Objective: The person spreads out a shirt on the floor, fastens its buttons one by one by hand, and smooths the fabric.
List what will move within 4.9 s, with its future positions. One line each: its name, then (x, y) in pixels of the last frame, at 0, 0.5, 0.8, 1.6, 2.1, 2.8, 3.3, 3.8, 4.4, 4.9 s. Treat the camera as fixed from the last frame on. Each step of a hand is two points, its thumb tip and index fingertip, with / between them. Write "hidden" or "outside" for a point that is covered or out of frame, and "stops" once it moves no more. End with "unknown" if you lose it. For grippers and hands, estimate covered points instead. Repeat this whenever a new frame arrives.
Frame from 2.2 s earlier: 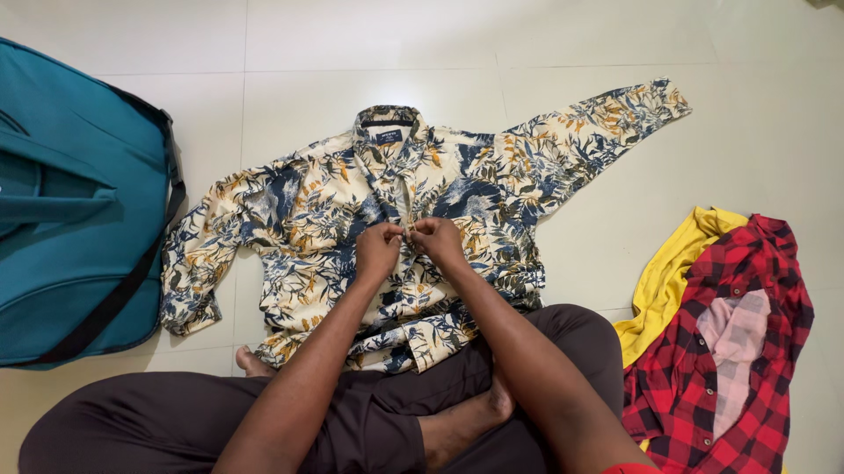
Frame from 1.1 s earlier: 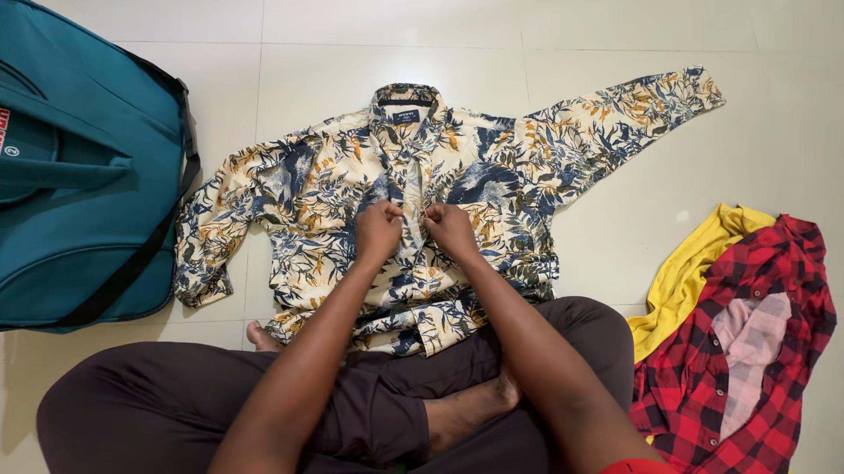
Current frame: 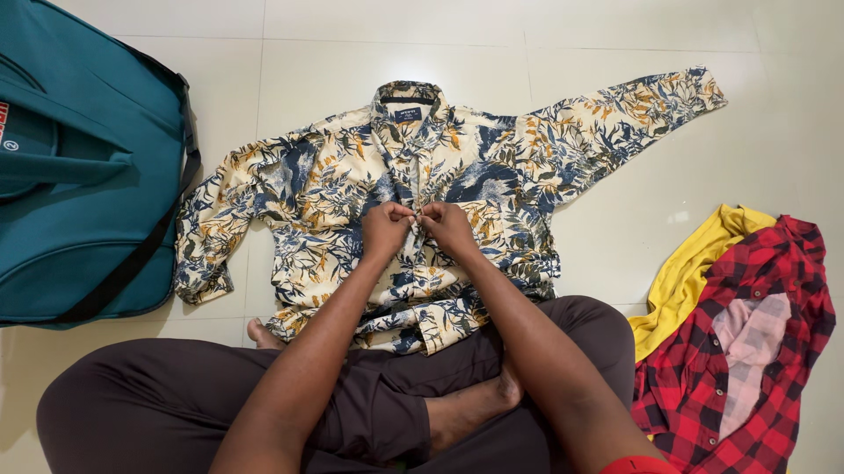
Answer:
cream leaf-print shirt: (415, 232) (415, 231) (414, 231) (412, 230) (410, 231) (412, 230) (416, 232) (426, 242) (424, 240) (424, 249)
left hand: (411, 218)/(409, 216) (410, 216)/(408, 214) (409, 217)/(409, 214) (406, 216)/(407, 214) (406, 215)/(404, 210) (409, 215)/(405, 211) (402, 216)/(393, 204) (400, 253)/(366, 209) (413, 240)/(384, 185) (398, 243)/(364, 197)
right hand: (419, 219)/(421, 218) (421, 216)/(419, 218) (417, 219)/(416, 218) (415, 225)/(420, 218) (414, 223)/(419, 217) (415, 221)/(417, 214) (431, 210)/(437, 198) (473, 248)/(504, 199) (474, 200)/(501, 166) (584, 198)/(612, 211)

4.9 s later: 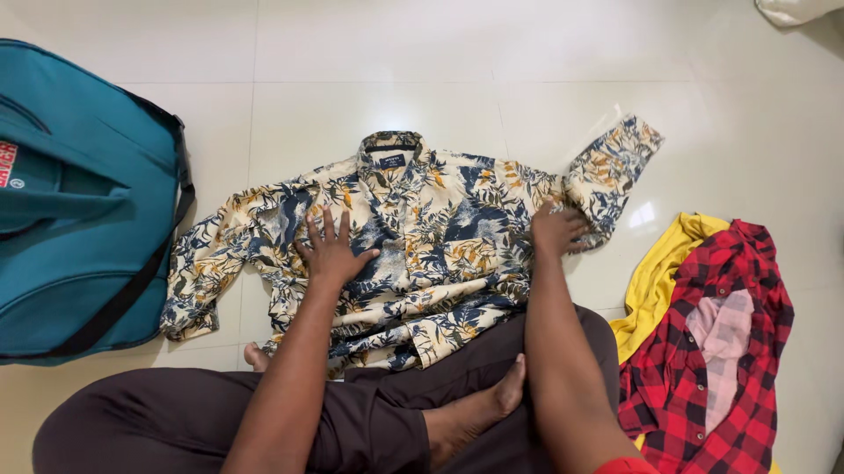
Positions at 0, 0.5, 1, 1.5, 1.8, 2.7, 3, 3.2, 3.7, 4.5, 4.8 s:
left hand: (378, 252)/(343, 210) (384, 260)/(348, 216) (381, 228)/(366, 212) (380, 211)/(384, 203) (374, 204)/(377, 189) (389, 219)/(390, 218) (394, 219)/(393, 219) (393, 217)/(392, 217) (396, 219)/(393, 218) (392, 222)/(389, 215) (399, 221)/(392, 213)
right hand: (549, 203)/(576, 214) (441, 248)/(464, 211) (418, 216)/(419, 215) (405, 225)/(410, 227) (405, 225)/(407, 213) (411, 221)/(411, 210) (411, 220)/(408, 209) (412, 218)/(410, 209) (404, 222)/(404, 219) stops

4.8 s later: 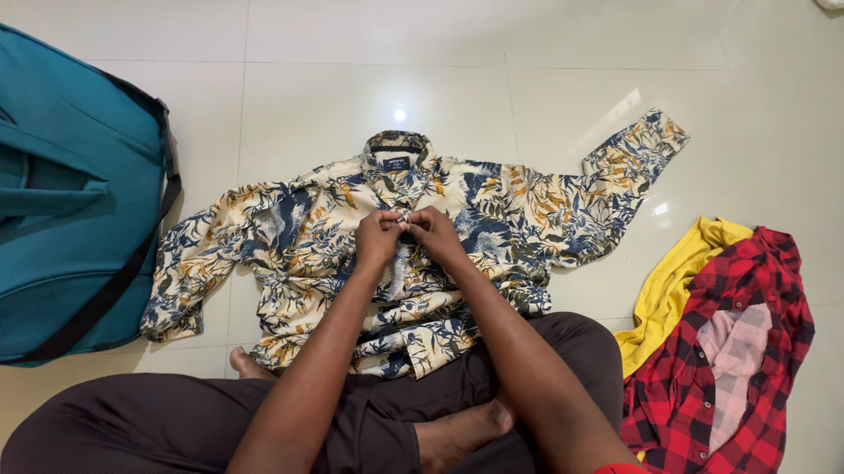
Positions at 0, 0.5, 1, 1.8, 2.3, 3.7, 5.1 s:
right hand: (405, 227)/(410, 222) (421, 216)/(418, 211) (410, 223)/(410, 209) (416, 224)/(417, 220) (423, 221)/(424, 216) (413, 221)/(415, 219) (410, 225)/(412, 218)

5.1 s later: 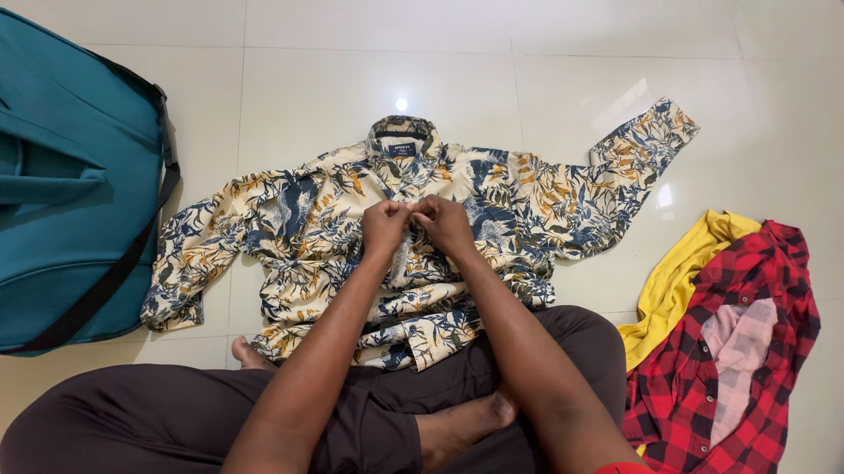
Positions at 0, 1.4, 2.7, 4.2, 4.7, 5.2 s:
cream leaf-print shirt: (407, 245) (408, 242) (412, 241) (410, 163) (414, 184) (410, 179)
left hand: (408, 207)/(408, 211) (406, 207)/(402, 204) (415, 220)/(409, 192) (341, 145)/(306, 128) (308, 238)/(279, 204) (330, 303)/(295, 235)
right hand: (413, 216)/(416, 209) (411, 218)/(413, 209) (567, 184)/(581, 174) (505, 181)/(504, 148) (453, 308)/(451, 265) (502, 238)/(497, 226)

